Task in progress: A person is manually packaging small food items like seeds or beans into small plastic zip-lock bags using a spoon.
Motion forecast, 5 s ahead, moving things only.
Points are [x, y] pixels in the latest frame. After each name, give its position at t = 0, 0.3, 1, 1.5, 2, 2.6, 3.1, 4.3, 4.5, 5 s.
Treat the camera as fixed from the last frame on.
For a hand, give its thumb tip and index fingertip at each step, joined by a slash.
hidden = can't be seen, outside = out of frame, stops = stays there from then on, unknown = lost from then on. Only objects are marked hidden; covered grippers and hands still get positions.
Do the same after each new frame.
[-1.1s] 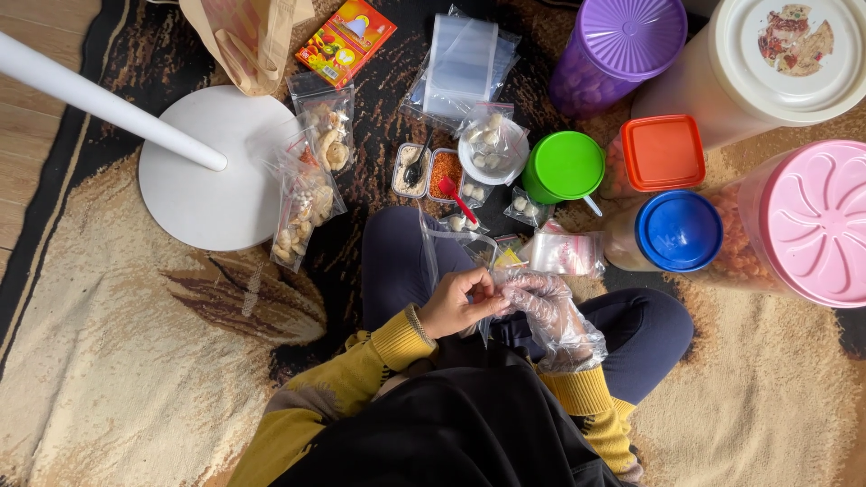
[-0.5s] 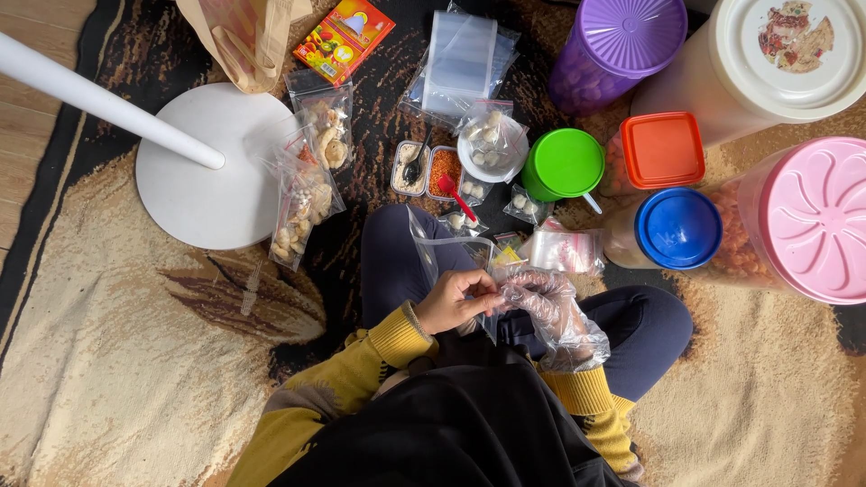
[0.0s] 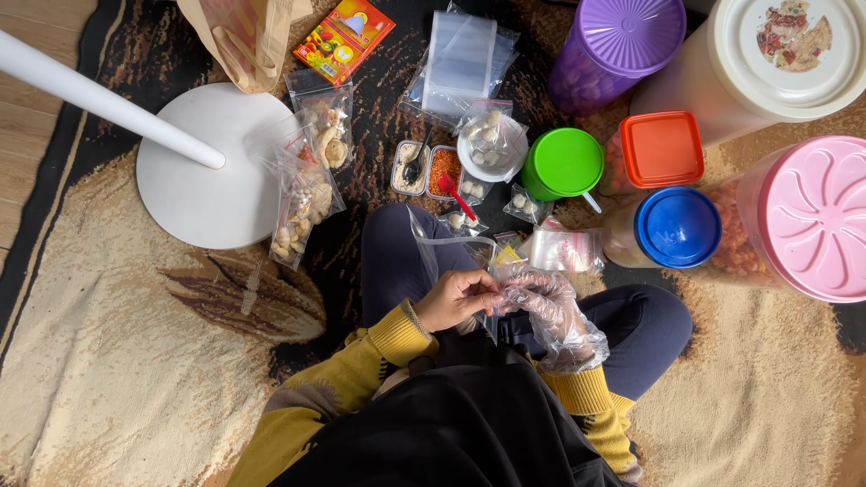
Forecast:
empty clear zip-lock bag: [456, 265] [457, 265] [454, 263] [476, 280] [593, 377] [614, 307] [555, 265] [403, 204] stops
left hand: [502, 299]/[500, 298] [504, 299]/[500, 297] [502, 299]/[490, 295] [517, 320]/[516, 306] [610, 353]/[599, 345] [615, 296]/[568, 285] [545, 225]/[515, 213] [446, 225]/[446, 217] [447, 225]/[450, 217] [446, 224]/[450, 224]
right hand: [507, 289]/[503, 285] [502, 288]/[501, 286] [504, 285]/[502, 292] [516, 288]/[507, 284] [668, 372]/[642, 367] [640, 288]/[614, 270] [571, 243]/[554, 228] [443, 249]/[441, 219] [445, 253]/[445, 219] [456, 234]/[452, 217]

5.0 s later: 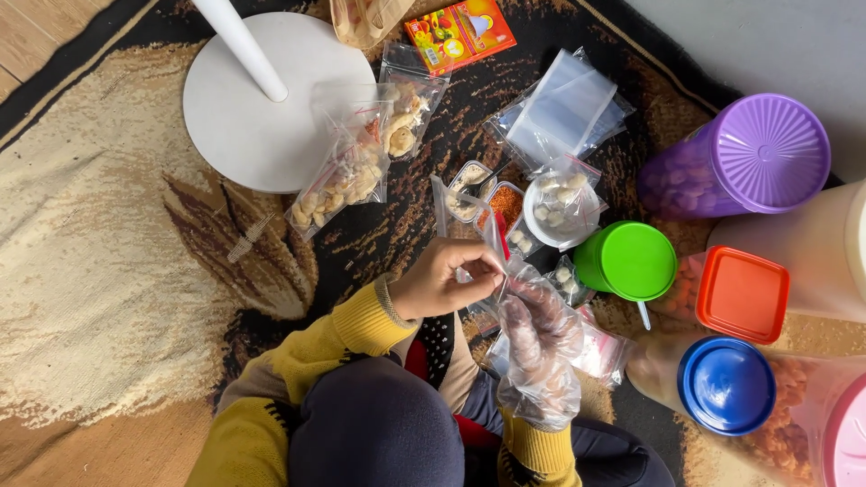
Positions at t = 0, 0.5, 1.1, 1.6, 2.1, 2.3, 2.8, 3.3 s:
empty clear zip-lock bag: [471, 233] [447, 211] [465, 200] [492, 233] [533, 227] [536, 208] [657, 241] [683, 379]
left hand: [502, 277]/[506, 280] [499, 291]/[496, 302] [536, 283]/[525, 280] [524, 289]/[514, 289] [535, 269]/[526, 269] [564, 277]/[559, 274] [623, 328]/[618, 333] [613, 306]/[622, 259]
right hand: [512, 297]/[515, 275] [520, 290]/[525, 277] [524, 285]/[531, 278] [563, 264]/[568, 264] [553, 299]/[551, 283] [570, 275]/[569, 261] [655, 166]/[702, 152] [684, 314]/[671, 259]

